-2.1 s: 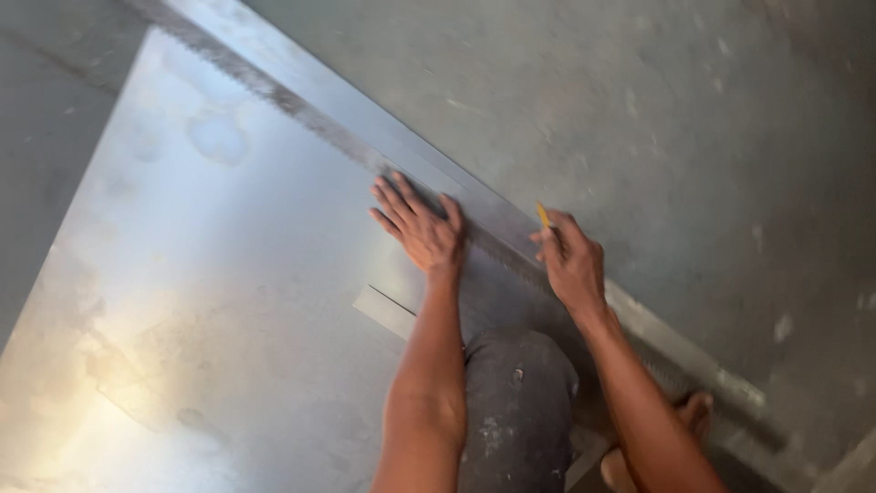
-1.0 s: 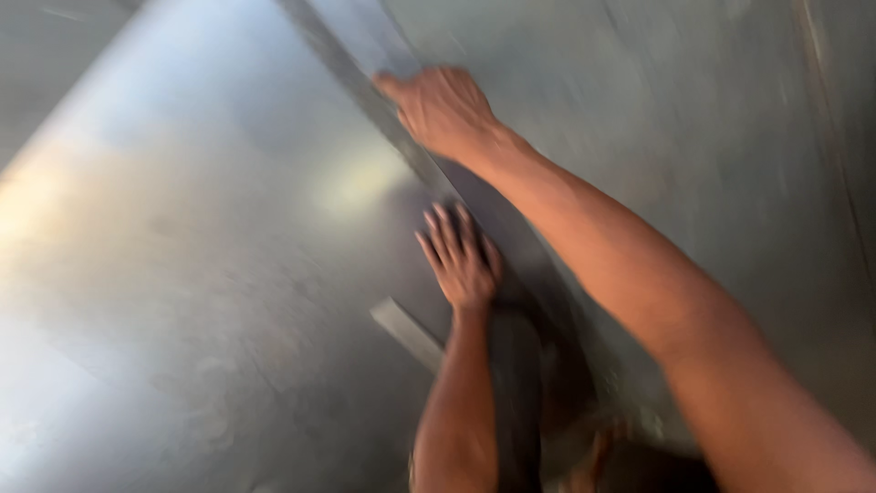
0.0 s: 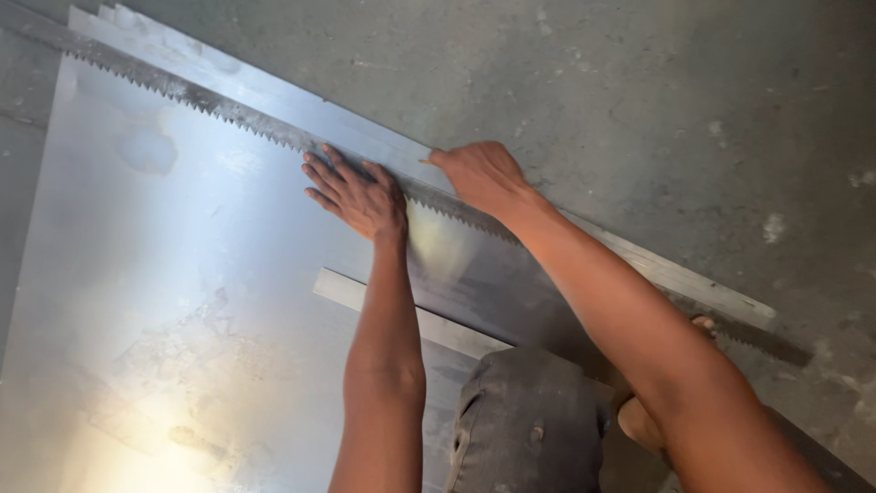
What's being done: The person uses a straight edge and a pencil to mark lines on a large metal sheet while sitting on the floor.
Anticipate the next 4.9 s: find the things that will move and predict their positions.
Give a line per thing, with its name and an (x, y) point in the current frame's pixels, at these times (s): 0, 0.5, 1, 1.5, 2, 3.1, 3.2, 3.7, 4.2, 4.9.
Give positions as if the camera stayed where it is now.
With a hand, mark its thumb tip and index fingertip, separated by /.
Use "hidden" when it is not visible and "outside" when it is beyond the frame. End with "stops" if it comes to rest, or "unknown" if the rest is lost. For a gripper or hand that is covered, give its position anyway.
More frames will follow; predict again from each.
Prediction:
long toothed saw blade used as a straight edge: (363, 175) (392, 187) (481, 126) (570, 152) stops
L-shaped steel square: (445, 331) (445, 331) (445, 331) (484, 298) (570, 319) (548, 316) (552, 319) (549, 317) (552, 319) (559, 321)
small yellow marking pencil: (427, 160) (599, 198) (782, 239) hidden hidden (685, 436) (686, 432) (665, 396) (658, 388) (661, 396)
left hand: (363, 159)/(315, 140) (357, 159)/(311, 141) (438, 283)/(426, 236) (439, 297)/(456, 274) (526, 328)/(515, 298) (501, 317)/(502, 284) (505, 319)/(508, 287) (501, 320)/(500, 292) (508, 322)/(504, 295) (508, 322)/(512, 291)
right hand: (450, 167)/(429, 158) (687, 315)/(672, 284) (769, 250)/(802, 231) (761, 478)/(753, 473) (649, 427)/(646, 413) (678, 428)/(683, 421) (679, 424)/(686, 417) (655, 395)/(664, 390) (663, 394)/(660, 392) (654, 395)/(663, 390)

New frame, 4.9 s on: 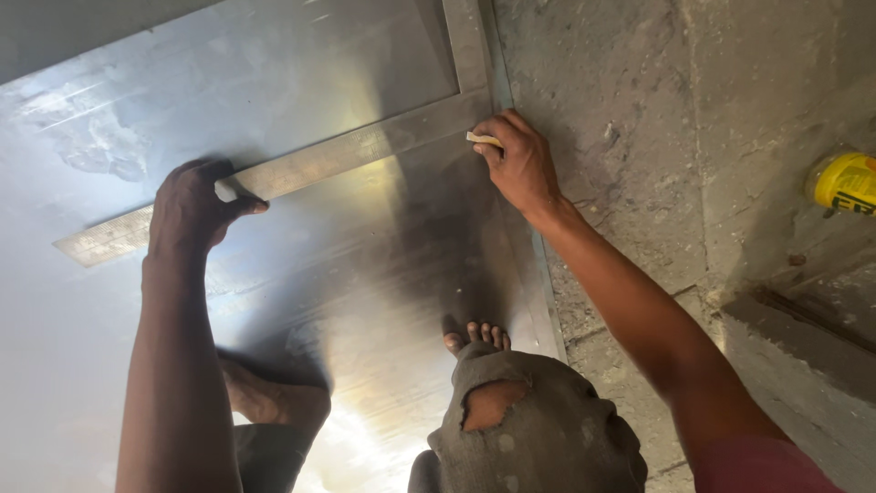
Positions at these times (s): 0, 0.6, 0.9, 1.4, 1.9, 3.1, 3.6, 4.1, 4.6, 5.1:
L-shaped steel square: (315, 163) (311, 164) (305, 169) (278, 195) (297, 194) (313, 178) (304, 177) (313, 171) stops
small yellow marking pencil: (483, 140) (473, 135) (446, 156) (403, 191) (411, 191) hidden (152, 274) (148, 273) (142, 273) (156, 268)
left hand: (265, 210)/(242, 178) (265, 213)/(242, 186) (270, 210)/(243, 180) (149, 272)/(119, 248) (176, 260)/(162, 220) (202, 183)/(205, 180) (228, 184)/(218, 183) (240, 182)/(227, 178) stops
right hand: (478, 145)/(480, 133) (478, 139)/(476, 137) (502, 213)/(505, 199) (405, 189)/(407, 186) (413, 187)/(415, 185) (255, 277)/(245, 263) (163, 282)/(151, 274) (158, 275)/(142, 269) (156, 274)/(142, 271) (247, 308)/(246, 309)

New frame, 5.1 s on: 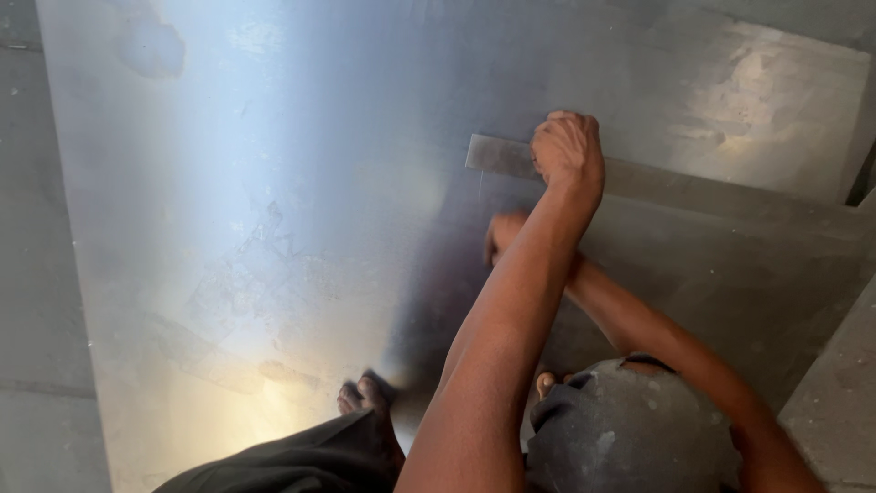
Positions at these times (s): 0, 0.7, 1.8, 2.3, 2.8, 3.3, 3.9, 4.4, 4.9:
L-shaped steel square: (671, 188) (667, 187) (496, 152) stops
small yellow marking pencil: (488, 179) (489, 181) (568, 245) (586, 235) (529, 213) (483, 180) (474, 174) (486, 182) hidden
left hand: (568, 157)/(557, 143) (567, 158)/(560, 145) (354, 153)/(359, 116) (344, 151)/(354, 119) (346, 147)/(355, 122) (347, 149)/(361, 118) stops
right hand: (503, 258)/(494, 259) (500, 200)/(494, 191) (560, 246)/(562, 231) (577, 238)/(582, 220) (521, 217)/(524, 201) (479, 187)/(481, 176) (482, 179)/(480, 178) (481, 186)/(484, 176) (468, 235)/(471, 230)

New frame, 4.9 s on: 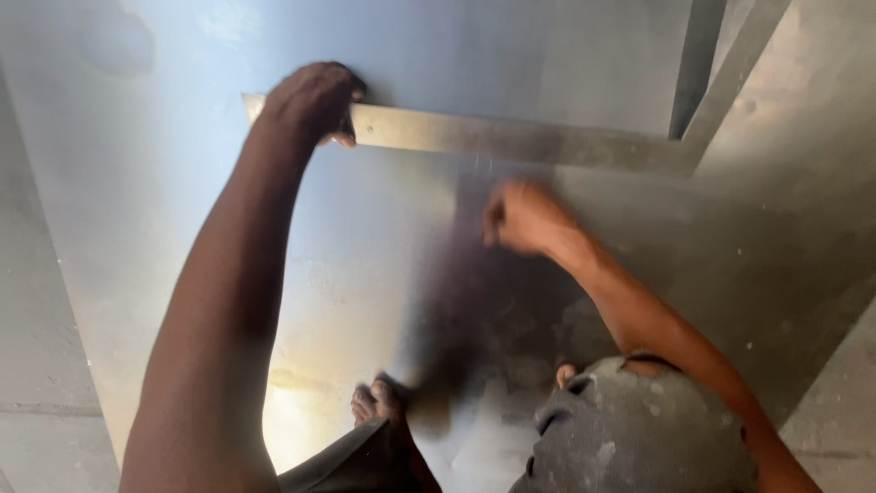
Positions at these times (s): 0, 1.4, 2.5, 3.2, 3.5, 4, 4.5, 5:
L-shaped steel square: (500, 138) (507, 140) (487, 139) (277, 106) (294, 110) (299, 117) (291, 108) (301, 105)
small yellow marking pencil: hidden hidden (552, 129) (385, 153) (395, 160) (293, 142) (178, 122) (46, 99)
left hand: (342, 141)/(356, 104) (348, 141)/(361, 98) (355, 138)/(359, 113) (124, 102)/(121, 59) (134, 107)/(141, 56) (156, 102)/(159, 68) (163, 44)/(176, 52) (188, 48)/(196, 52)
right hand: (478, 227)/(481, 221) (483, 234)/(482, 236) (556, 125)/(562, 124) (391, 154)/(402, 153) (401, 162)/(403, 162) (414, 171)/(439, 153) (352, 157)/(359, 165) (45, 100)/(38, 88)

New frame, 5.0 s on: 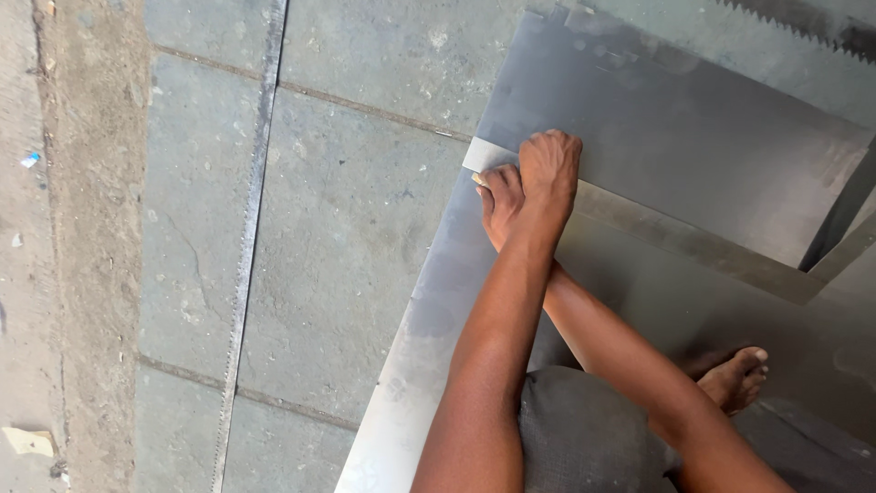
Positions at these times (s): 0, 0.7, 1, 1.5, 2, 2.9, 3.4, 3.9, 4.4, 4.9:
L-shaped steel square: (657, 226) (652, 227) (653, 227) (653, 226) (653, 227) (631, 221) (508, 265) (449, 285) (539, 226) (535, 203)
small yellow marking pencil: (480, 181) (478, 176) (480, 179) (479, 177) (484, 184) hidden hidden hidden hidden (677, 103)
left hand: (556, 152)/(561, 157) (559, 156)/(563, 161) (561, 154)/(564, 159) (562, 150)/(564, 156) (559, 150)/(563, 156) (565, 134)/(565, 143) (413, 297)/(405, 266) (394, 403)/(354, 397) (503, 320)/(469, 316) (502, 306)/(465, 299)
right hand: (478, 181)/(478, 172) (481, 176)/(482, 175) (480, 180)/(479, 171) (484, 176)/(482, 173) (479, 184)/(481, 174) (667, 255)/(661, 250) outside (727, 121)/(711, 117) (618, 134)/(605, 118) (687, 112)/(677, 105)

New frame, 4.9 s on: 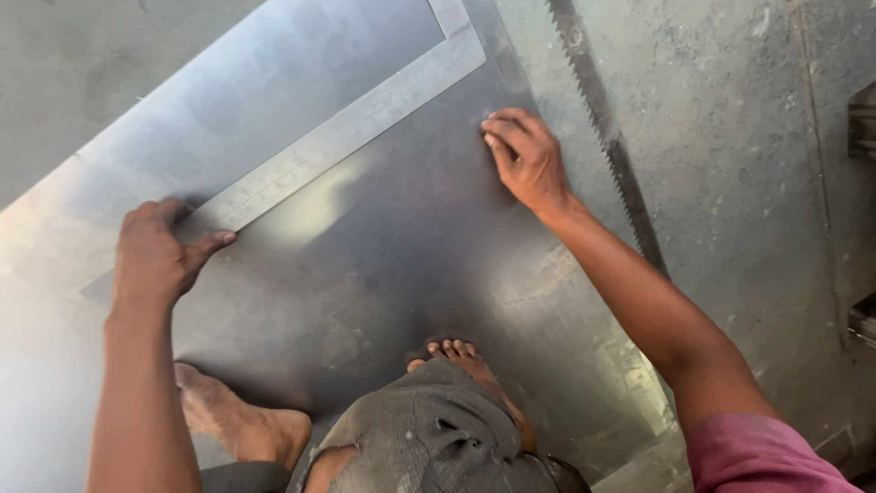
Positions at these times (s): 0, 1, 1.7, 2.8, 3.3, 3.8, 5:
L-shaped steel square: (328, 144) (322, 150) (322, 149) (320, 156) (288, 193) (282, 192) (310, 173)
small yellow marking pencil: (489, 119) (479, 85) hidden hidden (418, 137) hidden (271, 241)
left hand: (232, 237)/(187, 209) (238, 239)/(188, 216) (241, 238)/(191, 211) (235, 247)/(187, 220) (144, 335)/(93, 326) (155, 315)/(101, 293) (193, 298)/(150, 275)
right hand: (492, 133)/(488, 121) (471, 94)/(472, 81) (525, 147)/(522, 149) (459, 135)/(461, 134) (422, 138)/(422, 141) (422, 131)/(423, 135) (271, 247)/(263, 240)

